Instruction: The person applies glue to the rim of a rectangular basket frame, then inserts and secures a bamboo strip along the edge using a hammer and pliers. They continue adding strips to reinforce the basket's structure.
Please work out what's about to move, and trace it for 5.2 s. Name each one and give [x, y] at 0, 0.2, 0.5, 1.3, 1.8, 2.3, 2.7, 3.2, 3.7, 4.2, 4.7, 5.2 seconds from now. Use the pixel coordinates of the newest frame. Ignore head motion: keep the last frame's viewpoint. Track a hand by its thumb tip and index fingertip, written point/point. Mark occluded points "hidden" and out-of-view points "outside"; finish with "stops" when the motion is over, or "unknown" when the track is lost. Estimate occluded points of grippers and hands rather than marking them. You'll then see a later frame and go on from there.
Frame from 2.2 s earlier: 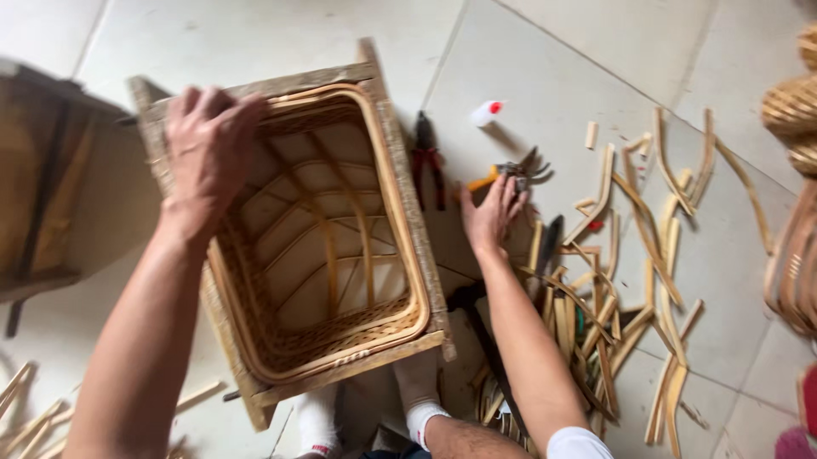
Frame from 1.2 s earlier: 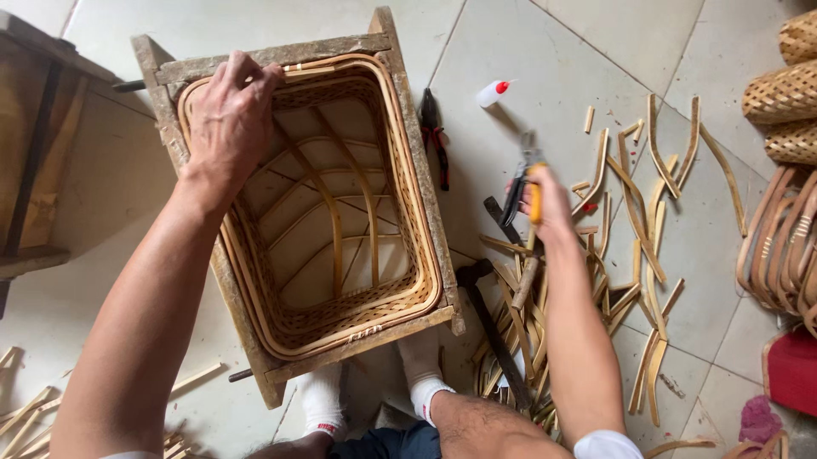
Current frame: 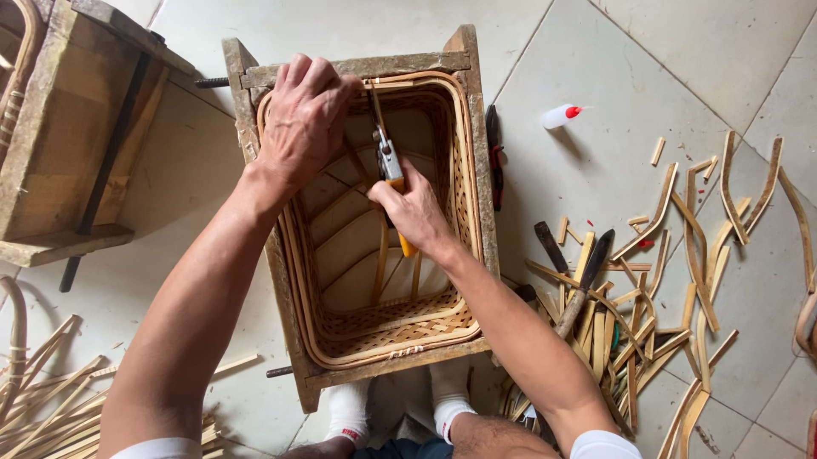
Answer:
yellow and black pruning shears: [389, 163] [388, 155] [385, 150] [479, 167] [567, 194] [559, 186] stops
left hand: [348, 88]/[353, 81] [351, 96]/[360, 84] [344, 101]/[356, 88] [340, 86]/[351, 84] [357, 102]/[368, 90] [356, 114]/[343, 86] [360, 119]/[352, 98] [357, 126]/[363, 112] [367, 135]/[363, 119] [364, 127]/[362, 120] [365, 124]/[364, 116] [356, 117]/[359, 118]
right hand: [376, 190]/[382, 184] [374, 181]/[379, 170] [371, 174]/[371, 164] [459, 184]/[461, 179] [537, 203]/[586, 189] [365, 92]/[367, 116] [371, 107]/[379, 111] [379, 107]/[389, 102] [382, 114]/[386, 107] [449, 77]/[432, 85] [445, 82]/[433, 85] [454, 254]/[464, 270]

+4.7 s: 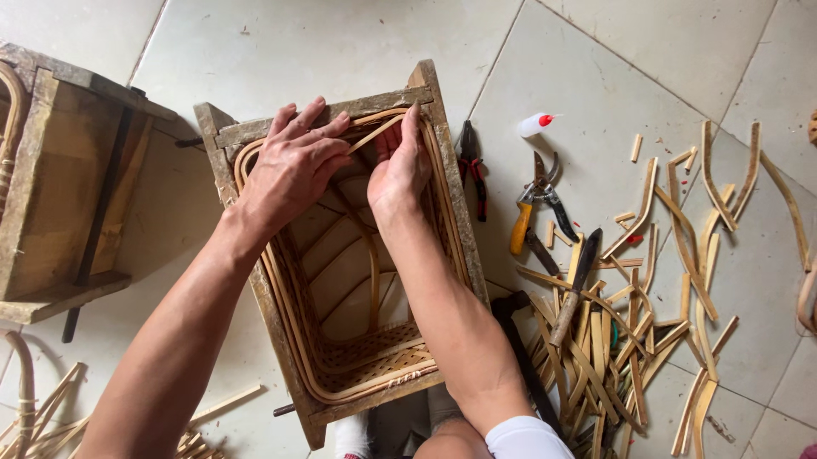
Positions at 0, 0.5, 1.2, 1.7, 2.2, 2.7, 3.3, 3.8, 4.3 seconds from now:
wooden mold frame with woven basket: [351, 255] [352, 257] [354, 250] [366, 252] [359, 260] [371, 267] [373, 269] [349, 235] [341, 238]
dark-bladed knife: [577, 283] [577, 283] [577, 283] [577, 283] [577, 283] [577, 283] [577, 283] [593, 290] [574, 280]
left hand: [346, 162]/[345, 154] [338, 155]/[341, 155] [337, 154]/[336, 152] [343, 156]/[340, 149] [355, 163]/[351, 156] [340, 164]/[348, 159] [341, 172]/[354, 128] [340, 145]/[333, 141] [333, 144]/[332, 140]
right hand: [419, 114]/[409, 116] [444, 276]/[456, 290] [440, 368]/[437, 357] [336, 382]/[338, 378] [434, 111]/[412, 108] [370, 171]/[367, 177] [235, 206]/[258, 191] [599, 286]/[611, 287] [524, 343]/[531, 348]

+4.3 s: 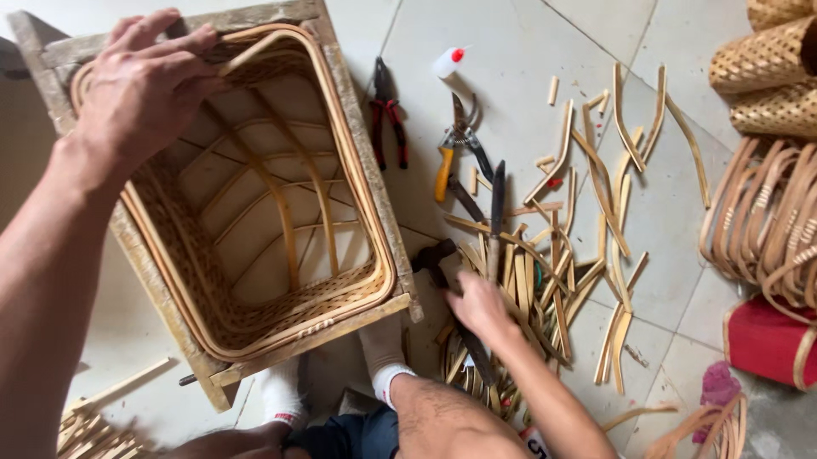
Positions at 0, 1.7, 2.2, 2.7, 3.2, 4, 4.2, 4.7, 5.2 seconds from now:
wooden mold frame with woven basket: [243, 198] hidden [255, 209] [251, 204] [242, 210] [257, 217] [265, 218] [251, 212] [245, 210]
ball-peen hammer: [449, 296] [267, 320] [284, 336] [350, 364] [443, 312] [462, 301] [457, 317] stops
right hand: [451, 294]/[458, 298] [299, 336]/[288, 312] [307, 353]/[293, 323] [356, 380]/[338, 339] [443, 324]/[442, 312] [460, 313]/[471, 294] [466, 271]/[465, 253] [123, 232]/[119, 203] [138, 216]/[130, 207]

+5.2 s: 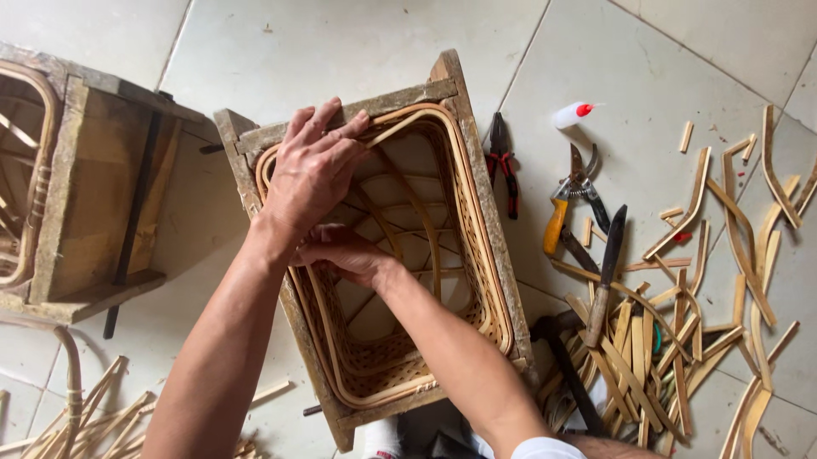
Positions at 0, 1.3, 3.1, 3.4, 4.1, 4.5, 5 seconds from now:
wooden mold frame with woven basket: [383, 255] [386, 257] hidden [340, 225] [373, 248] [366, 247] [369, 238]
curved bamboo strip: [618, 288] [618, 288] [618, 288] [645, 323] [725, 300] [535, 244] [468, 226]
left hand: [362, 144]/[363, 142] [362, 146]/[362, 117] unknown
right hand: [297, 256]/[287, 244] [487, 221]/[454, 204] [633, 299]/[632, 288] [628, 325]/[635, 321] [703, 288]/[740, 250] [519, 162]/[517, 121] [446, 153]/[448, 120]

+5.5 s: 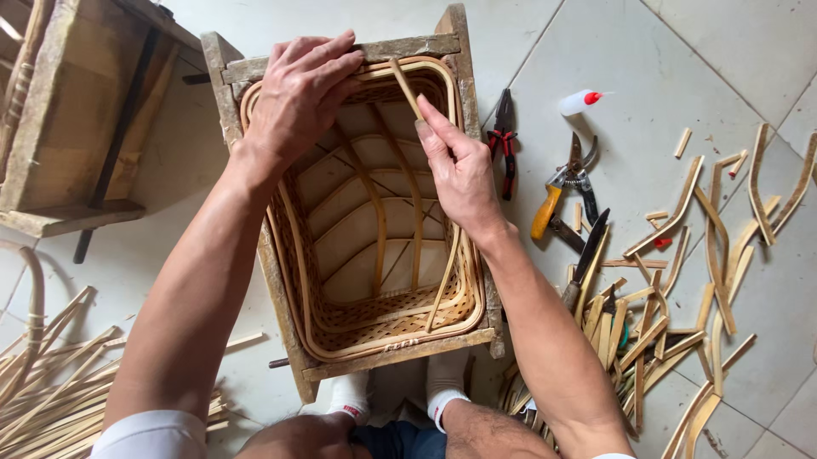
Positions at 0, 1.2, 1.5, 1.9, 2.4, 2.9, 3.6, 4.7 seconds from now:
wooden mold frame with woven basket: [364, 210] [371, 219] [356, 213] [359, 219] [365, 216] [366, 218] [383, 221] [375, 201]
ball-peen hammer: [556, 369] [556, 369] [556, 369] [538, 344] [563, 110] [501, 80] [387, 69] [340, 281]
dark-bladed knife: [586, 259] [586, 259] [616, 273] [582, 297] stops
curved bamboo strip: [453, 191] [365, 158] stops
left hand: [355, 82]/[360, 55] [368, 113]/[330, 78] [360, 107]/[331, 73] [354, 95]/[327, 55] [339, 77]/[319, 53] [336, 72]/[320, 57] [336, 92]/[301, 85] [255, 227]/[215, 243]
right hand: [421, 131]/[422, 100] [573, 263]/[582, 243] [574, 293]/[582, 296] [528, 355]/[543, 334] [532, 123]/[521, 106] [487, 84]/[481, 61] [385, 90]/[377, 55] [344, 233]/[320, 243]

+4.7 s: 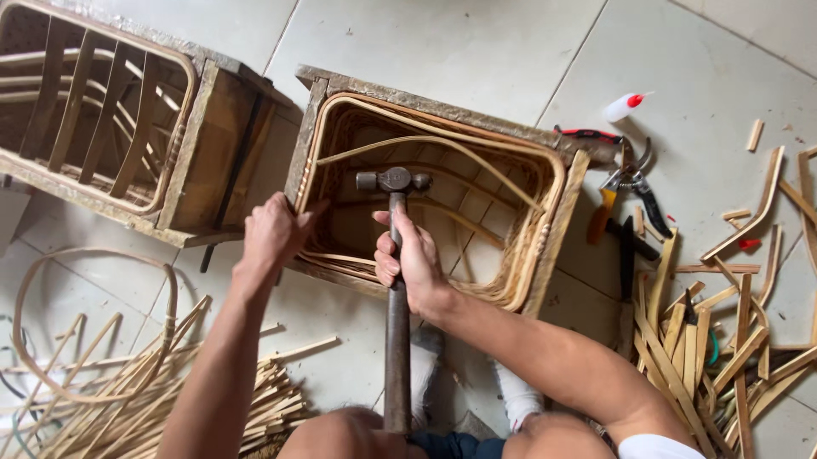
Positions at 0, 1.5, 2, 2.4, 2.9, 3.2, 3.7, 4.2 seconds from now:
wooden mold frame with woven basket: [428, 198] [448, 195] [411, 202] [411, 211] [408, 206] [408, 212] [422, 225] [399, 215]
ball-peen hammer: [397, 236] [306, 227] [602, 256] [617, 265] [627, 266] [633, 242] [632, 359] [561, 367]
left hand: [325, 204]/[290, 215] [327, 239]/[304, 233] [312, 193]/[278, 164] [442, 331]/[451, 270] [491, 340]/[502, 294] [498, 200]/[526, 183] [501, 137]/[504, 124] [526, 167]/[486, 137]
right hand: [401, 210]/[378, 219] [327, 236]/[326, 209] [604, 261]/[609, 234] [594, 278]/[604, 244] [602, 288]/[613, 253] [611, 257]/[597, 238] [617, 382]/[611, 378] [541, 376]/[558, 362]

